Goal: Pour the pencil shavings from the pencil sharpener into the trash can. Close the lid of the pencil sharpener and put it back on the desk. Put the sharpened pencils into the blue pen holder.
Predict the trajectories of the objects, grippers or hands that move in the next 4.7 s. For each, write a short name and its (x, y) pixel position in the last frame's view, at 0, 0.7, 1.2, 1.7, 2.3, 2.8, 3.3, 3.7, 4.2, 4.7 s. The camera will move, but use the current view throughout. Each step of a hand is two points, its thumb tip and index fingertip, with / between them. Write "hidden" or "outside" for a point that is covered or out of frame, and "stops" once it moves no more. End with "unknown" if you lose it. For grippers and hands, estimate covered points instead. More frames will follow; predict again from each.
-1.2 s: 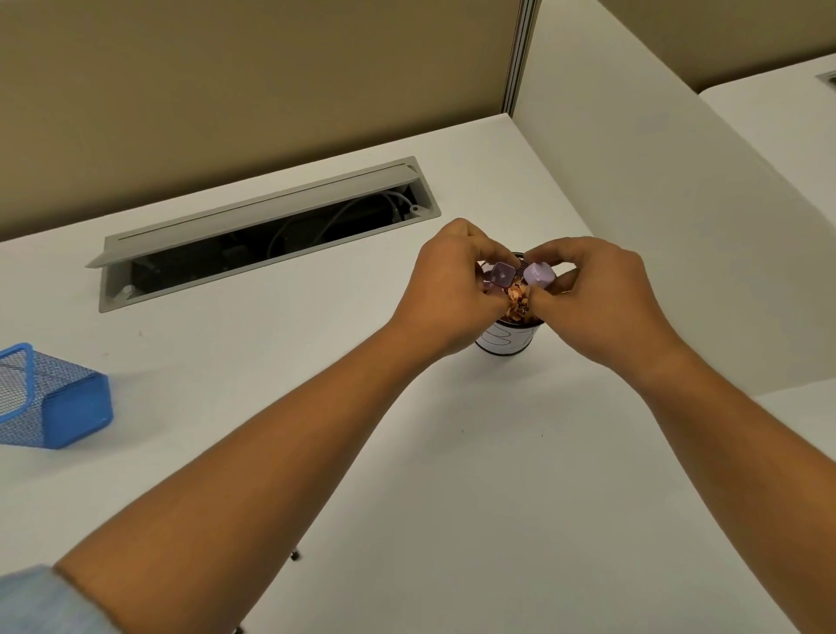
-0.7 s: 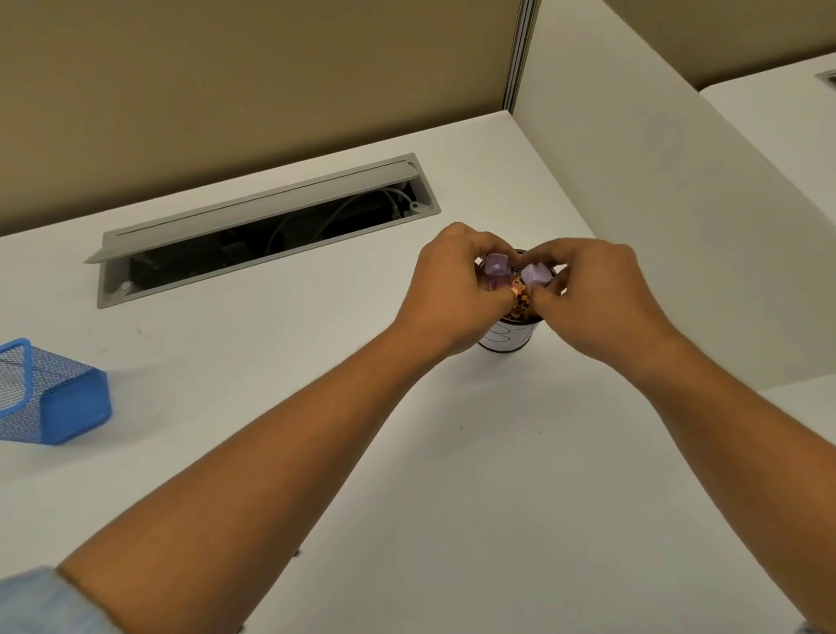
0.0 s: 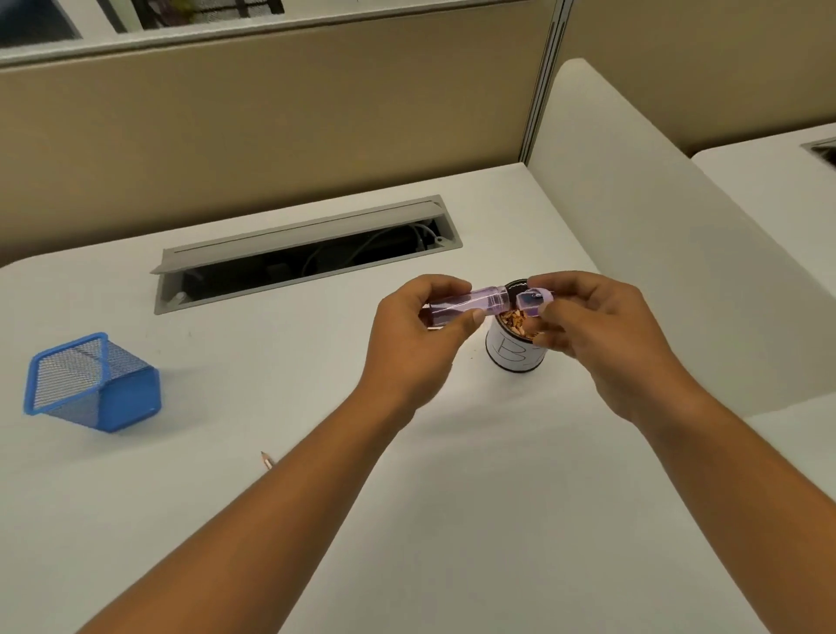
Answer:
translucent purple pencil sharpener body: (464, 306) (203, 564) outside outside outside outside outside (187, 628) (188, 609) (183, 611)
lilac pencil sharpener lid: (534, 301) (283, 517) outside outside outside (206, 614) outside (217, 625) (219, 599) (217, 602)
long striped pencil: (269, 461) (269, 461) (269, 461) (269, 461) (269, 461) (269, 461) (269, 461) (269, 461) (269, 461) (211, 552)
left hand: (478, 312)/(470, 286) (216, 588)/(193, 553) outside outside outside outside/(158, 596) outside/(91, 569) outside/(186, 598) (188, 629)/(182, 580) (171, 579)/(175, 528)
right hand: (543, 305)/(529, 287) (269, 543)/(244, 510) outside outside outside outside/(186, 605) (206, 523)/(233, 480) (243, 551)/(248, 537) (248, 553)/(249, 544) (274, 520)/(272, 514)

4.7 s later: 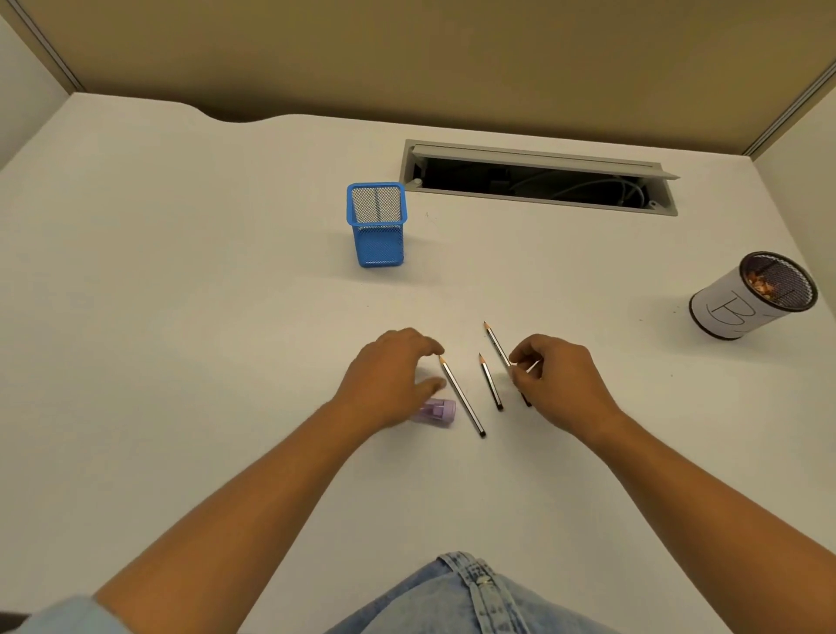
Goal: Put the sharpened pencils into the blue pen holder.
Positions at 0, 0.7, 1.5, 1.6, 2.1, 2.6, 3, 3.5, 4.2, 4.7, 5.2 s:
long striped pencil: (462, 396) (472, 383) (343, 112) (330, 103) (349, 155) (352, 168) hidden hidden hidden hidden hidden
long striped pencil: (506, 361) (509, 328) (454, 161) (431, 139) (386, 169) (373, 183) hidden hidden hidden hidden hidden
short striped pencil: (491, 382) (491, 382) (491, 382) (491, 382) (491, 382) (491, 382) (491, 382) (484, 361) (416, 219) (378, 204) (364, 209)
left hand: (444, 376)/(444, 344) (445, 357)/(451, 357) (327, 191)/(331, 180) (322, 182)/(327, 173) (365, 218)/(370, 211) (373, 217)/(370, 199) (360, 236)/(360, 222) (374, 347)/(371, 322) stops
right hand: (514, 368)/(512, 364) (513, 346)/(503, 336) (495, 185)/(485, 186) (477, 164)/(464, 163) (409, 201)/(406, 195) (393, 218)/(393, 207) (446, 246)/(441, 239) (483, 365)/(486, 361) (422, 213)/(426, 203) (390, 192)/(383, 192) (377, 205)/(368, 203)

